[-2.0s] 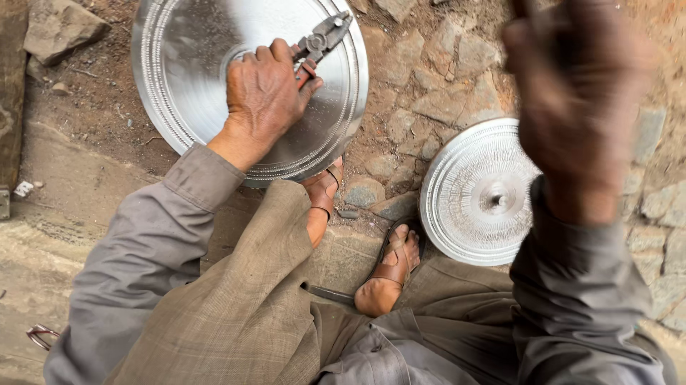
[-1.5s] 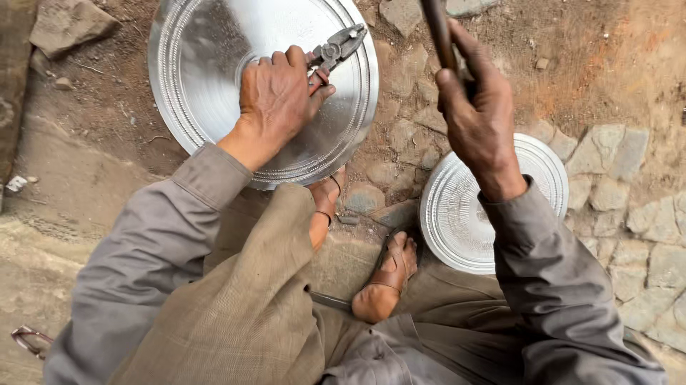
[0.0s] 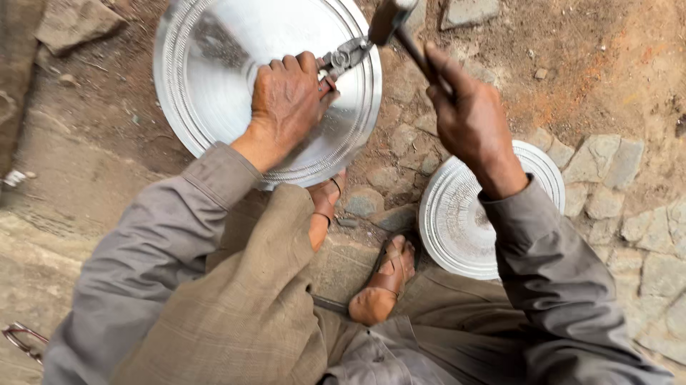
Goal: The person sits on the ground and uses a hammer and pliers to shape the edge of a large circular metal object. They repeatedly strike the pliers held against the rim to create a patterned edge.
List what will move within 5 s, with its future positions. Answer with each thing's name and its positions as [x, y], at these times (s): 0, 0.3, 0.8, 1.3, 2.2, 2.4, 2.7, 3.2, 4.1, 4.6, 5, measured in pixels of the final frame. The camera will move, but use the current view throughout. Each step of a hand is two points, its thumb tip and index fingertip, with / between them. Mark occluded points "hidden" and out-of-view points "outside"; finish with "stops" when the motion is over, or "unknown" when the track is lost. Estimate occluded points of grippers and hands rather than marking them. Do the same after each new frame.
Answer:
hammer with wooden handle: [407, 43] [466, 60] [465, 67] [559, 54] [473, 68] [469, 71] [466, 72] [463, 74] [457, 78] [454, 79] [464, 75]
right hand: [436, 91]/[433, 53] [464, 81]/[476, 41] [462, 87]/[478, 46] [536, 87]/[566, 30] [470, 90]/[487, 50] [469, 93]/[485, 55] [465, 91]/[478, 52] [549, 71]/outside [457, 106]/[471, 70] [461, 103]/[472, 63] [459, 78]/[460, 28]

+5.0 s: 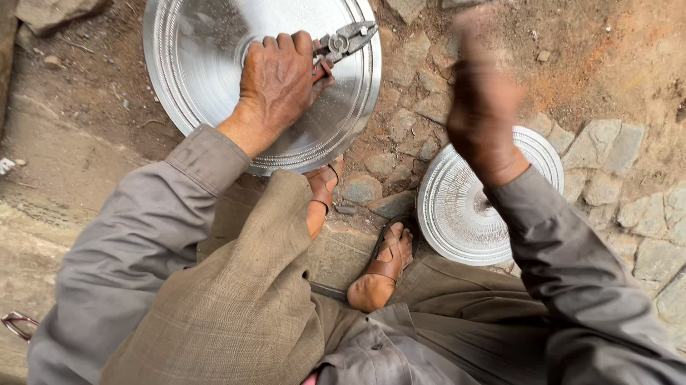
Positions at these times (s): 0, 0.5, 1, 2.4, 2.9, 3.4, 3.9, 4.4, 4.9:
hammer with wooden handle: [463, 48] [470, 54] [467, 58] [479, 56] [468, 57] [399, 52] [502, 59] [492, 66] [475, 66]
left hand: [334, 78]/[293, 55] [334, 85]/[299, 51] [334, 86]/[295, 54] [336, 87]/[298, 53] [333, 87]/[292, 58] [333, 81]/[294, 56] [338, 91]/[300, 59] [336, 91]/[299, 60] [325, 88]/[296, 46]
right hand: [458, 52]/outside [468, 78]/[483, 41] [467, 87]/[481, 47] [477, 80]/[494, 38] [472, 83]/[482, 43] [428, 88]/[417, 50] [495, 72]/[517, 36] [486, 83]/[497, 45] [477, 95]/[487, 52]

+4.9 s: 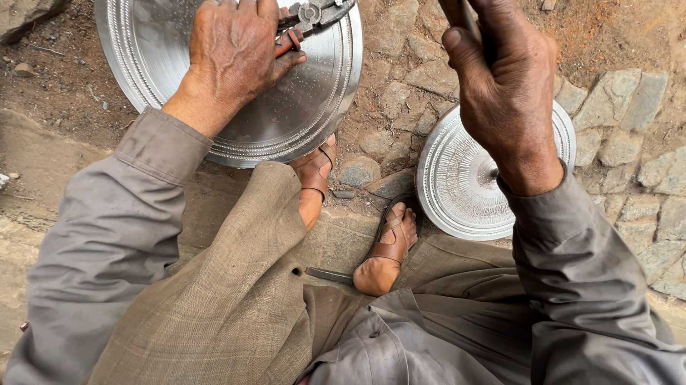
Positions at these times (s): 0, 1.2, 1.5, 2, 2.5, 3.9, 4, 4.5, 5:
pliers with red handles: [309, 15] [310, 39] [320, 78] [332, 89] [333, 75] [305, 30] [300, 21] stops
hammer with wooden handle: [457, 14] [406, 73] [402, 89] [407, 144] [407, 144] [407, 144] [399, 95] [394, 89] [393, 84]
left hand: [299, 61]/[259, 16] [317, 84]/[274, 71] [326, 115]/[301, 108] [337, 129]/[305, 104] [335, 120]/[304, 87] [313, 83]/[272, 48] [309, 72]/[266, 35] [306, 66]/[266, 31] [305, 70]/[263, 37]
right hand: [463, 49]/outside [402, 99]/[410, 79] [396, 83]/[398, 81] [368, 71]/[359, 78] [362, 67]/[368, 63] [384, 45]/[390, 26] [395, 51]/[406, 38] [381, 94]/[393, 88] [381, 79]/[386, 75]

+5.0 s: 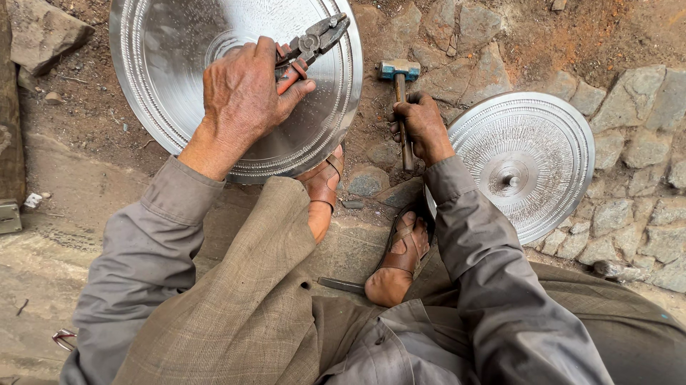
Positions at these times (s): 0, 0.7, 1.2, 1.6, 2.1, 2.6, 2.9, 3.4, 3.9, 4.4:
pliers with red handles: [308, 45] [309, 46] [320, 49] [321, 51] [317, 48] [317, 48] [320, 52] [315, 49] [317, 52] [316, 56]
hammer with wooden handle: [401, 98] [474, 20] outside [409, 18] [441, 45] [446, 50] [436, 48] [418, 44] [436, 54] [433, 64]
right hand: [388, 94]/[393, 89] [464, 50]/[482, 2] [489, 33]/outside [436, 87]/[436, 35] [450, 84]/[462, 29] [450, 82]/[458, 37] [537, 52]/outside [426, 82]/[438, 30] [439, 82]/[443, 51] [437, 85]/[442, 43]

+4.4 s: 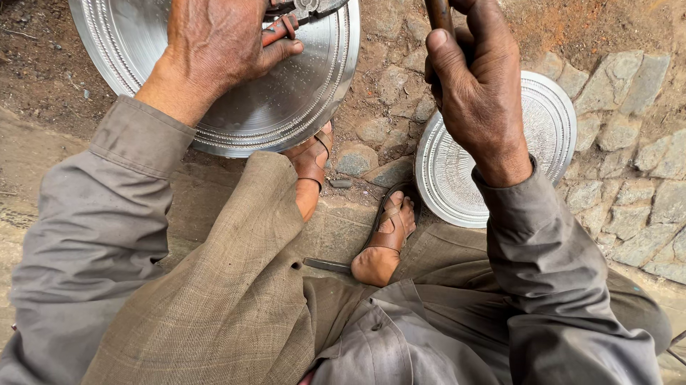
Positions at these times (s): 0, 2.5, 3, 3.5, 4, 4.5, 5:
pliers with red handles: [303, 9] hidden [320, 28] [337, 45] [333, 36] [312, 10] [310, 13]
hammer with wooden handle: [438, 15] [455, 36] [402, 56] [384, 114] [384, 114] [391, 72] [399, 68]
right hand: [440, 40]/outside [452, 30]/[450, 11] [392, 66]/[394, 60] [370, 40]/[366, 35] [368, 34]/[365, 23] [366, 87]/[392, 78] [379, 80]/[383, 69]

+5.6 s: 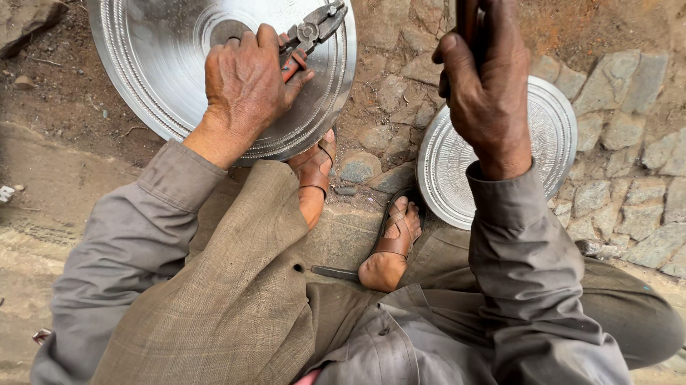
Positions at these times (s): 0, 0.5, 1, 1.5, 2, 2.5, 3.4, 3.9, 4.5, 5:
pliers with red handles: [307, 34] [309, 35] [306, 38] [312, 40] [318, 45] [312, 39] [314, 47] stops
hammer with wooden handle: [467, 17] [433, 38] [430, 50] [390, 37] [372, 27] [437, 40] [585, 102] [425, 54] [427, 62] [585, 134]
left hand: [314, 74]/[268, 45] [317, 76]/[273, 47] [313, 77]/[271, 43] [315, 79]/[268, 56] [313, 63]/[276, 53] [318, 82]/[270, 55] stops
right hand: [457, 46]/outside [427, 61]/[437, 17] [424, 69]/[434, 24] [407, 82]/[412, 36] [427, 67]/[421, 30] [443, 75]/[460, 21] [548, 24]/outside [433, 87]/[447, 29] [433, 92]/[448, 49] [567, 42]/outside

